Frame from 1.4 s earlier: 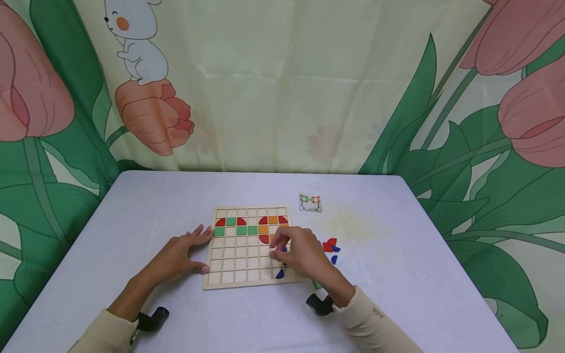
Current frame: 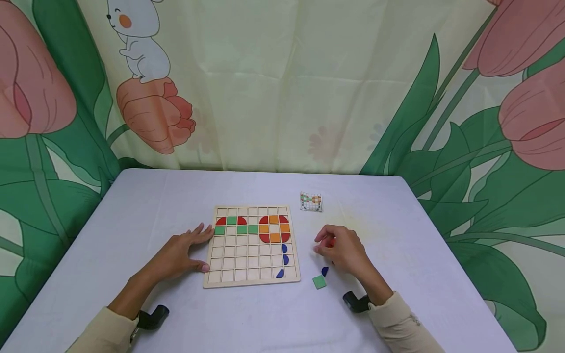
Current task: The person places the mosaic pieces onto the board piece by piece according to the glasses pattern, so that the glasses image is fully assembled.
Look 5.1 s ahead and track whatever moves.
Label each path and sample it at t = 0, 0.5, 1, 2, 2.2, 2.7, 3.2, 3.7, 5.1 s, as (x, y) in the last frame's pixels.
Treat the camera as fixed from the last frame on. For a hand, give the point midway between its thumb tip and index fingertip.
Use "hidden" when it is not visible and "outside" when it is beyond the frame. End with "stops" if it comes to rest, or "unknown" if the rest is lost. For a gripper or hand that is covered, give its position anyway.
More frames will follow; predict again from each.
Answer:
red quarter-circle tile: (333, 240) (333, 240) (333, 240) (333, 240) (333, 240) (333, 240) (335, 242) (320, 238) (250, 234)
right hand: (319, 247) (325, 246) (324, 243) (322, 235) (321, 229) (324, 230) (338, 245) (322, 238) (249, 236)

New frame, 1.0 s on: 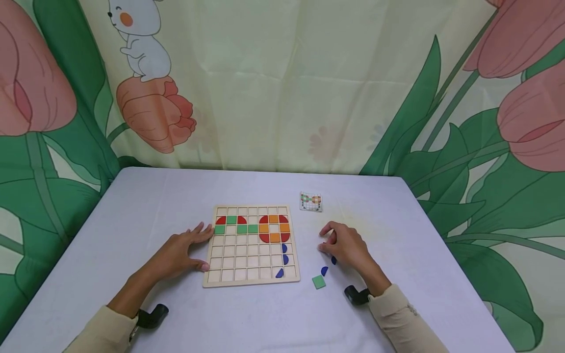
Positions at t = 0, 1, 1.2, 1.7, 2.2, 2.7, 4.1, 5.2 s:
red quarter-circle tile: (333, 238) (333, 238) (333, 238) (333, 238) (334, 241) (319, 238) (250, 233) (228, 238)
right hand: (324, 242) (322, 235) (321, 229) (323, 230) (337, 244) (321, 238) (249, 235) (230, 239)

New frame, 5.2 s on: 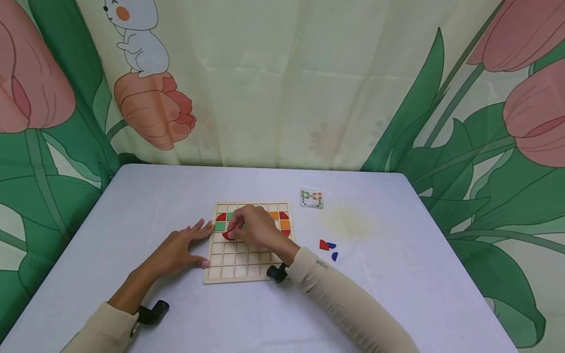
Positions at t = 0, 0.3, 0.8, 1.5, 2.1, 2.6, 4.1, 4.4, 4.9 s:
right hand: (230, 236) (227, 234) (224, 234) (230, 236) (253, 239) (282, 238) (323, 276) (322, 279) (317, 275)

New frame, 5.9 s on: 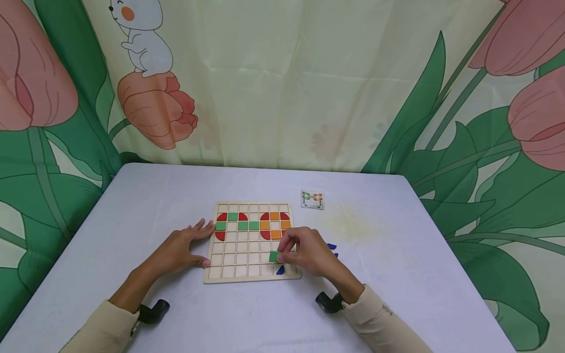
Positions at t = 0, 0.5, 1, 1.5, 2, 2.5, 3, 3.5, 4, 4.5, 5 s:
green square tile: (275, 257) (256, 250) (241, 242) (233, 236) stops
right hand: (281, 258) (262, 251) (246, 243) (238, 237) (234, 235) (235, 234) (248, 238) (274, 240) (303, 240) (322, 244) (324, 247)

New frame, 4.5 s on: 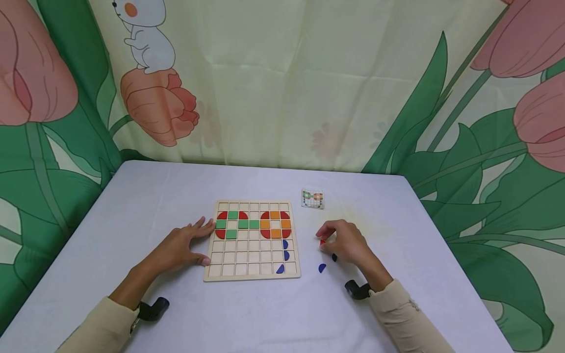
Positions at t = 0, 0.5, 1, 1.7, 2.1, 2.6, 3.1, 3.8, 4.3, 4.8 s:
red quarter-circle tile: (323, 243) (324, 243) (311, 243) (282, 234) (269, 233) (253, 233) (244, 234) stops
right hand: (322, 244) (325, 247) (311, 245) (284, 237) (271, 235) (256, 235) (248, 236) (245, 234) (250, 233) (272, 235)

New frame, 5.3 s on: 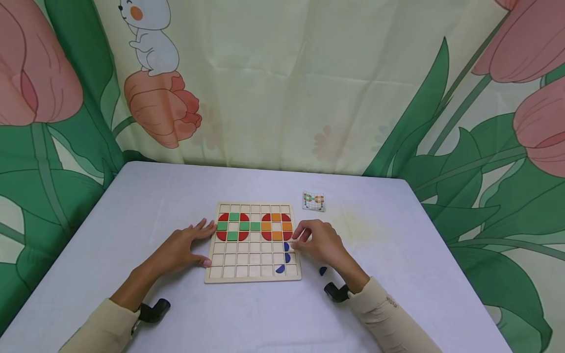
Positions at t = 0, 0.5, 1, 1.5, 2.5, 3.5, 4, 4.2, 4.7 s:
blue semicircle tile: (322, 271) (322, 271) (322, 271) (320, 270) (299, 259) (277, 252) (261, 250) (253, 251) (235, 243)
right hand: (296, 244) (311, 257) (320, 272) (322, 273) (300, 263) (276, 258) (259, 255) (251, 257) (236, 249)

